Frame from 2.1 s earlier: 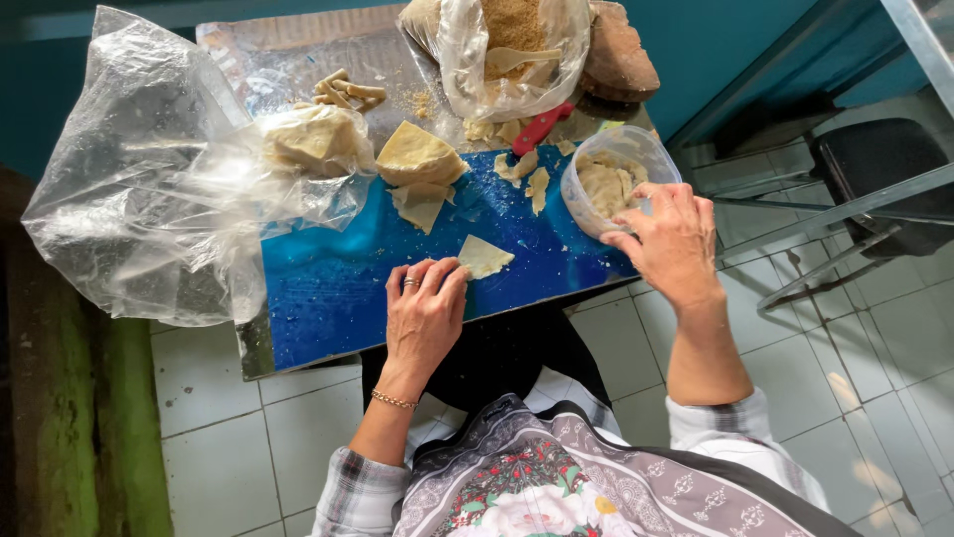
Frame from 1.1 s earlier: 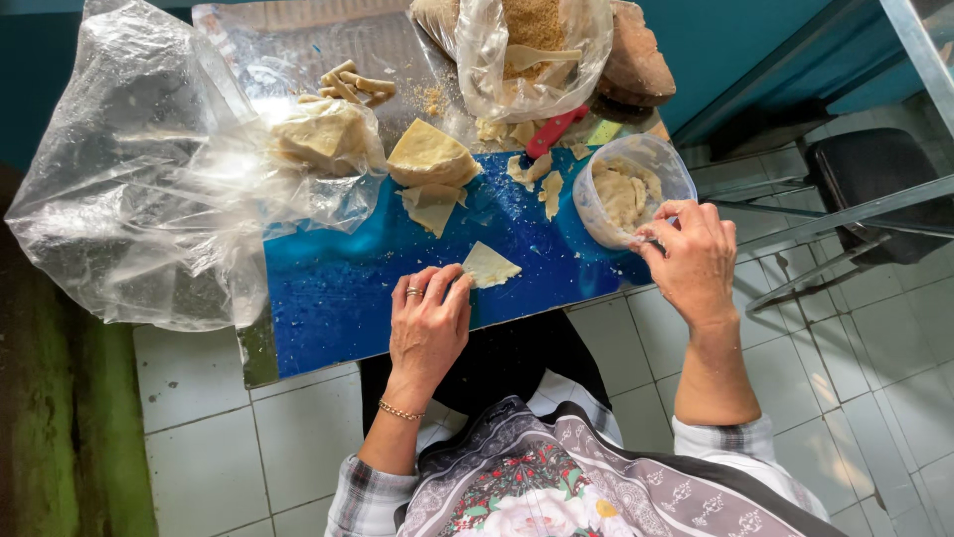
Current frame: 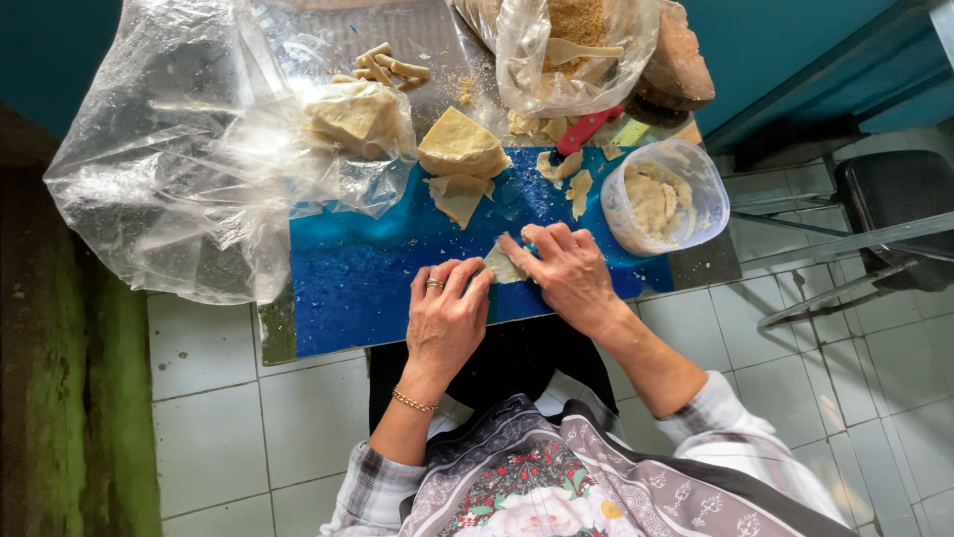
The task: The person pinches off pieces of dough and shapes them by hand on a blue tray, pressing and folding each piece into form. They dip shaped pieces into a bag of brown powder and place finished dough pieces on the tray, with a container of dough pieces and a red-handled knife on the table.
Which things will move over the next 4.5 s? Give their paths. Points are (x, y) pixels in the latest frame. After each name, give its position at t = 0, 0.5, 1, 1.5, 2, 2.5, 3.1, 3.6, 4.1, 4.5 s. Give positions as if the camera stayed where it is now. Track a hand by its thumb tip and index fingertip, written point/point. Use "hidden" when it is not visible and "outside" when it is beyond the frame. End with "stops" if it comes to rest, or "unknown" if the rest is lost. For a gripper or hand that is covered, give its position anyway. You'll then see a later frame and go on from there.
white plastic spoon: (575, 51) (575, 51) (553, 63) (582, 77) (522, 259) (569, 128) (550, 61) stops
left hand: (484, 293)/(488, 272) (485, 291)/(488, 274) (484, 288)/(483, 280) (486, 291)/(485, 281) (487, 287)/(501, 262) (493, 296)/(504, 269) (480, 286)/(467, 282) (484, 282)/(474, 280) (489, 283)/(482, 270) (488, 289)/(487, 283)
right hand: (539, 261)/(505, 238) (585, 204)/(558, 193) (577, 47)/(575, 62) (627, 71)/(607, 80) (544, 249)/(541, 246) (613, 119)/(603, 119) (606, 118)/(609, 90) (520, 270)/(533, 253) (514, 278)/(529, 269) (513, 284)/(530, 274)

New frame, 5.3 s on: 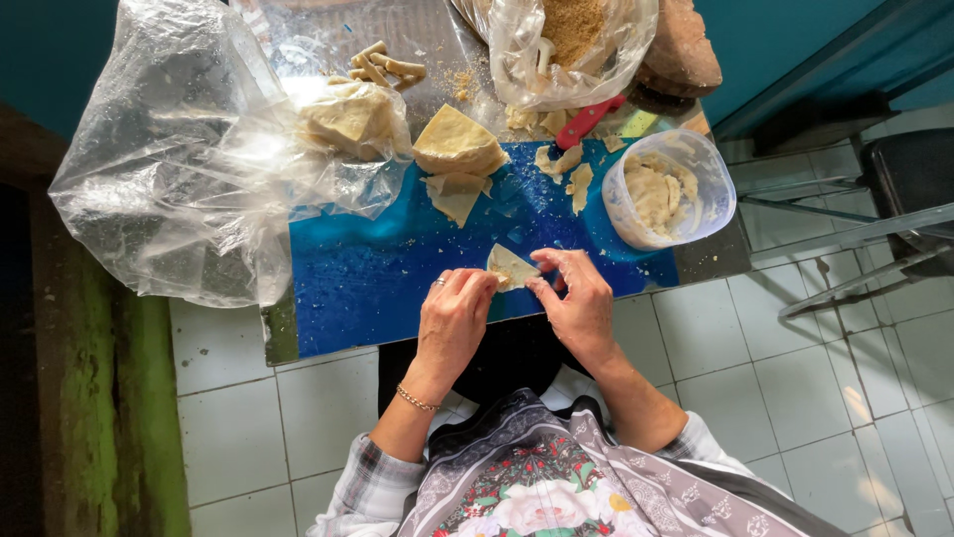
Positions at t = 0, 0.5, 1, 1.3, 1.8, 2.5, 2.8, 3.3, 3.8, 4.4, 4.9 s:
thin triangular dough wrapper: (510, 268) (504, 267) (500, 262) (502, 259) (505, 261) (500, 250) (493, 247) (388, 48) (397, 38) stops
thin triangular dough wrapper: (456, 198) (456, 198) (456, 198) (456, 198) (456, 198) (456, 198) (456, 198) (456, 198) (457, 195) (496, 259) (524, 288)
left hand: (489, 289)/(490, 284) (489, 288)/(492, 283) (495, 280)/(495, 276) (492, 266)/(489, 267) (496, 264)/(493, 265) (490, 263)/(488, 245) (484, 245)/(483, 230) (474, 246)/(464, 243) (425, 235)/(421, 226) (458, 258)/(447, 223) (498, 275)/(499, 249)
right hand: (529, 281)/(536, 255) (517, 277)/(523, 266) (506, 272)/(510, 267) (506, 283)/(505, 268) (509, 265)/(512, 257) (506, 259)/(499, 246) (507, 253)/(499, 236) (406, 60)/(396, 50) (465, 210)/(475, 203) (518, 242)/(506, 238) (548, 270)/(534, 267)

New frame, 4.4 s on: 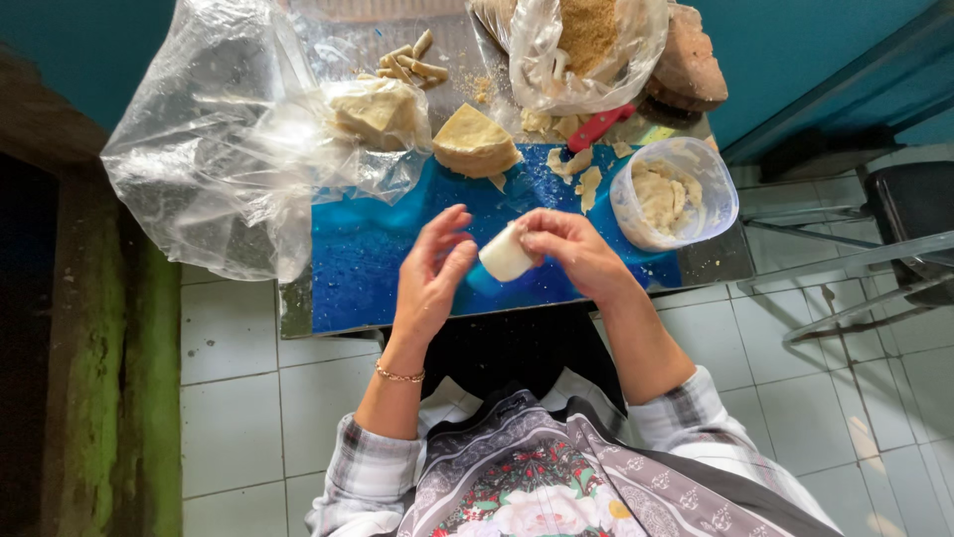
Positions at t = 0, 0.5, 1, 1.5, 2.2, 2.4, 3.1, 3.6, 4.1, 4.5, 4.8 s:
thin triangular dough wrapper: (505, 254) (531, 281) (517, 250) (520, 253) (519, 253) (519, 254) (519, 254) (509, 258) (509, 254) (518, 255) (519, 255)
left hand: (469, 249)/(460, 215) (506, 269)/(508, 244) (499, 284)/(506, 271) (501, 290)/(506, 276) stops
right hand: (526, 239)/(515, 236) (554, 268)/(541, 265) (551, 287)/(526, 265) (641, 251)/(653, 237) (644, 257)/(652, 229) (651, 249)/(654, 238) (654, 256)/(675, 239) (534, 263)/(509, 235) (541, 257)/(525, 231) (661, 249)/(658, 224) (681, 226)/(673, 218)

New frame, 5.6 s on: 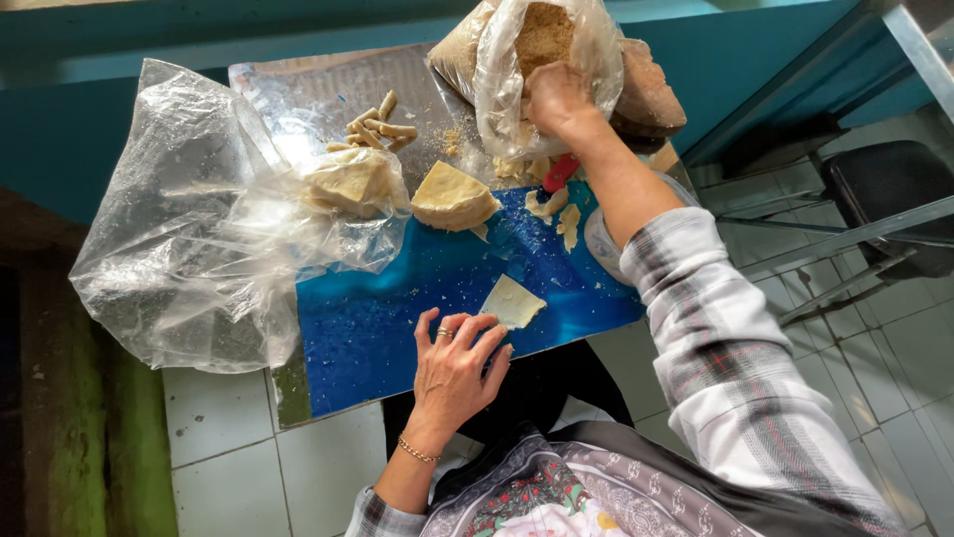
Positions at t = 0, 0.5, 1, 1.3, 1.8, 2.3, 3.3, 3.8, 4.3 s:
white plastic spoon: (545, 92) (554, 82) (561, 102) (566, 116) (524, 293) (547, 241) (548, 100) stops
left hand: (507, 349)/(503, 333) (505, 349)/(502, 337) (497, 345)/(496, 332) (484, 324)/(486, 315) (499, 327)/(506, 303) (487, 333)/(493, 311) (494, 316)/(485, 316) (501, 330)/(498, 309) (501, 320)/(499, 315)
right hand: (549, 98)/(544, 108) (579, 72)/(569, 75) (545, 81)/(537, 87) (588, 108)/(584, 106) (540, 283)/(527, 275) (569, 228)/(562, 224) (530, 307)/(539, 299) (530, 309)/(537, 290) (515, 324)/(510, 310)

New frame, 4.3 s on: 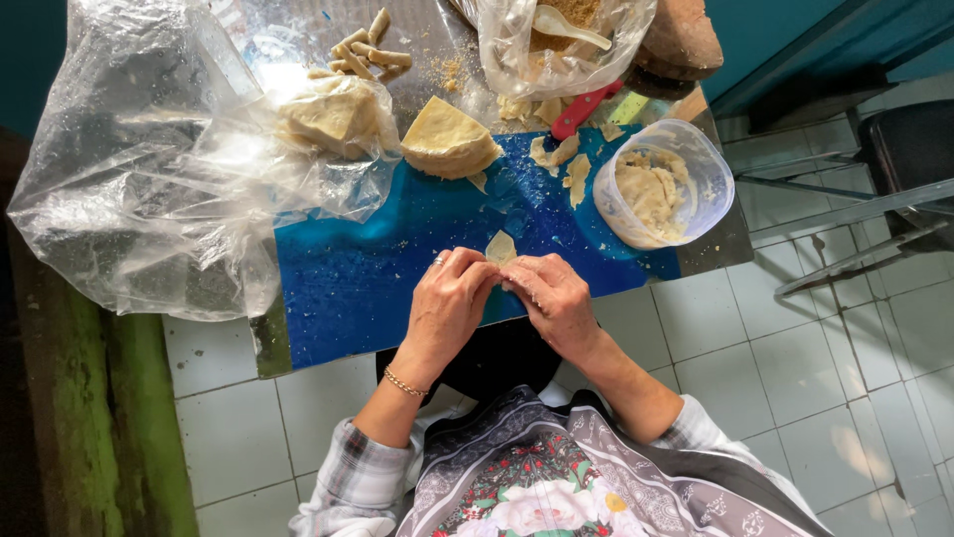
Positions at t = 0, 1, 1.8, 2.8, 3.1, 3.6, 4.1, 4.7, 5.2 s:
thin triangular dough wrapper: (501, 254) (506, 259) (515, 266) (405, 39) (383, 27) (346, 5) stops
thin triangular dough wrapper: hidden hidden hidden hidden hidden (434, 113) (431, 104) (502, 189) (497, 261)
left hand: (496, 279)/(494, 273) (502, 275)/(499, 274) (505, 269)/(503, 268) (478, 248)/(479, 232) (473, 244)/(473, 228) (452, 185)/(450, 130) (434, 177)/(440, 146) (439, 220)/(447, 199) (481, 294)/(477, 278)
right hand: (510, 283)/(506, 268) (514, 270)/(519, 262) (516, 279)/(515, 266) (429, 45)/(420, 32) (438, 93)/(438, 95) (460, 121)/(459, 111) (455, 103)/(454, 99) (528, 204)/(506, 187) (516, 281)/(513, 264)

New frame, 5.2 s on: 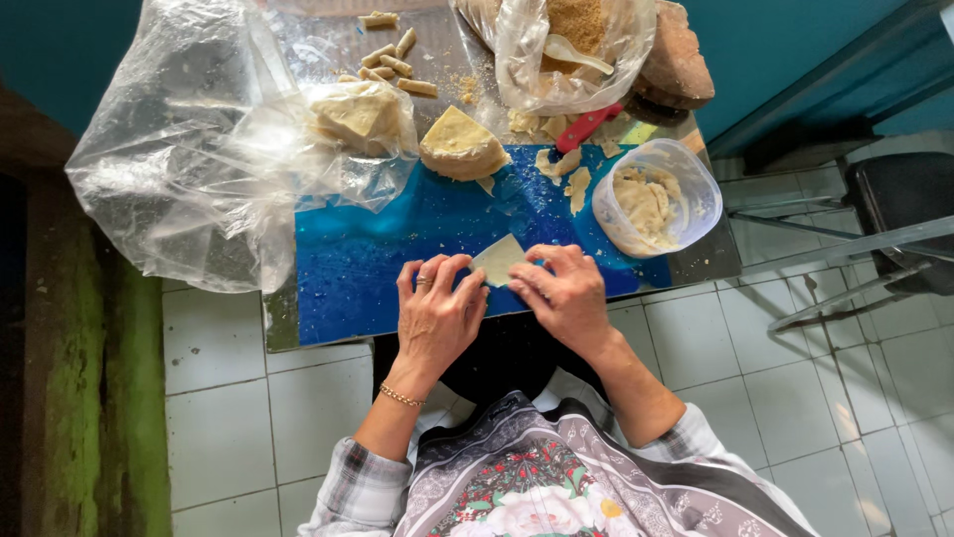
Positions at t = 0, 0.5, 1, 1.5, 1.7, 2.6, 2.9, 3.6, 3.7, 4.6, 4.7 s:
white plastic spoon: (571, 54) (571, 54) (571, 54) (571, 54) (571, 54) (571, 54) (571, 54) hidden hidden (539, 215) (522, 253)
left hand: (482, 292)/(479, 275) (487, 290)/(481, 281) (486, 291)/(482, 280) (487, 294)/(483, 282) (487, 295)/(482, 282) (488, 295)/(481, 283) (488, 294)/(481, 282) (487, 297)/(482, 283) (484, 294)/(481, 281) (475, 270)/(478, 253) (486, 281)/(495, 257)
right hand: (517, 282)/(515, 265) (647, 256)/(651, 241) (636, 250)/(641, 234) (530, 266)/(503, 231) (535, 262)/(506, 235) (535, 241)/(510, 217) (507, 286)/(498, 246) (597, 51)/(593, 49) (591, 38)/(589, 43) (573, 198)/(566, 199) (551, 240)/(547, 242)

